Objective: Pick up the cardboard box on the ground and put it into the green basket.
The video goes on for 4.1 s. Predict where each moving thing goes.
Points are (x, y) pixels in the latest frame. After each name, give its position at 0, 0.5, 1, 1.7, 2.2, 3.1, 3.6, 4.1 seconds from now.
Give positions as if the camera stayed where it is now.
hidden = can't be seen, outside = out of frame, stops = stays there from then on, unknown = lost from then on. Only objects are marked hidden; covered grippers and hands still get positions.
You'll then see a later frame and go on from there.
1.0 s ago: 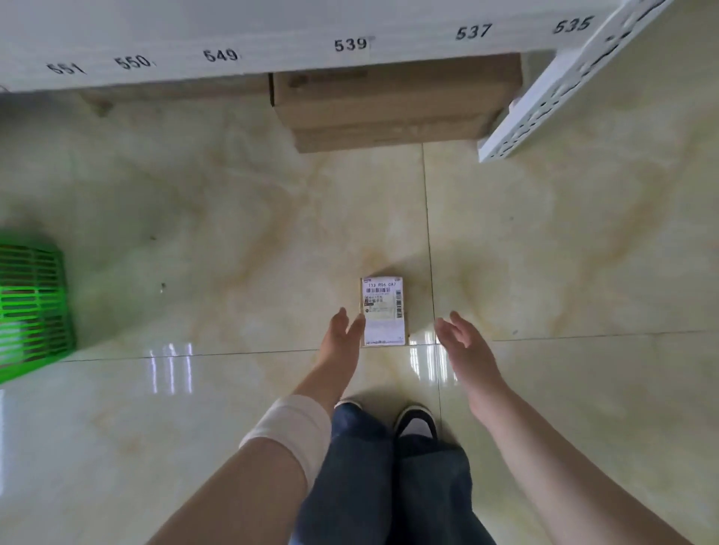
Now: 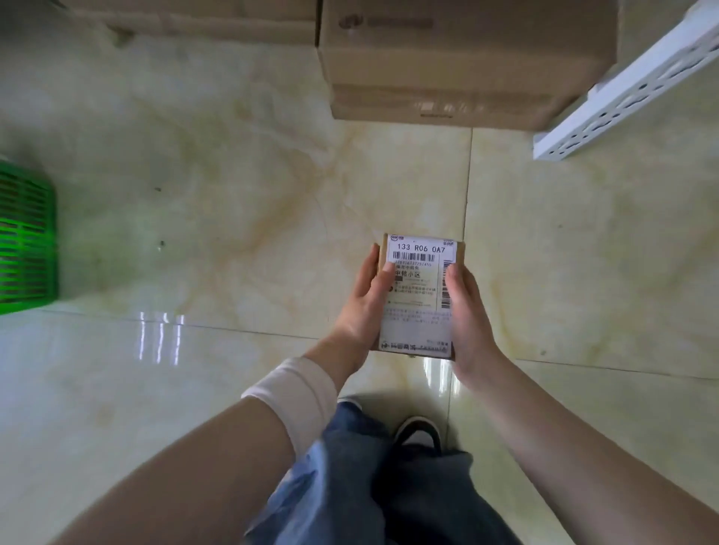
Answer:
small cardboard box with white shipping label: (419, 297) outside outside outside outside outside outside outside

